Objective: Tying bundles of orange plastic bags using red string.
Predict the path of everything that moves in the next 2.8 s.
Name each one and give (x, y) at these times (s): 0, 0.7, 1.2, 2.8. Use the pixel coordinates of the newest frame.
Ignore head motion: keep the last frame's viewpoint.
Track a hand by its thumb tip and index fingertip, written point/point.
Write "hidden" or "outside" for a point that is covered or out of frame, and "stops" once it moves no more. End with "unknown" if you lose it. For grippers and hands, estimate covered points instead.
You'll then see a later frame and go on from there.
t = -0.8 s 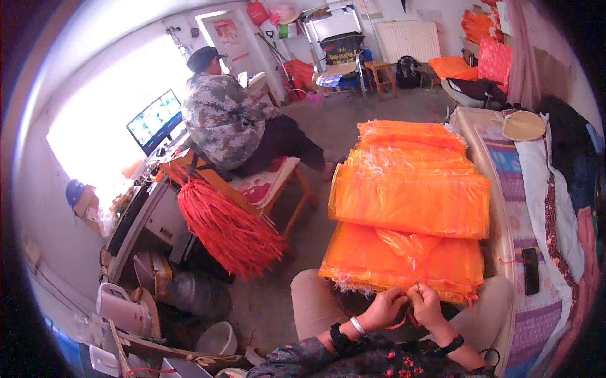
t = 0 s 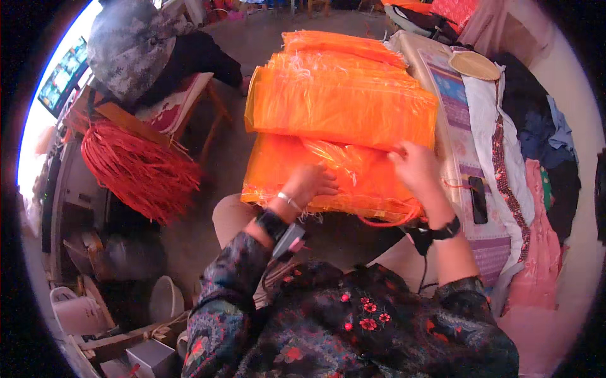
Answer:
orange plastic bag: (345, 164) (351, 156) (340, 150) (330, 180)
red string: (386, 223) (359, 151) (281, 153) (330, 201)
left hand: (324, 163)/(329, 171) (331, 157)/(326, 155) (192, 146)/(200, 143) (255, 199)/(254, 198)
right hand: (390, 157)/(394, 152) (372, 145)/(375, 149) (401, 142)/(399, 147) (413, 209)/(414, 208)

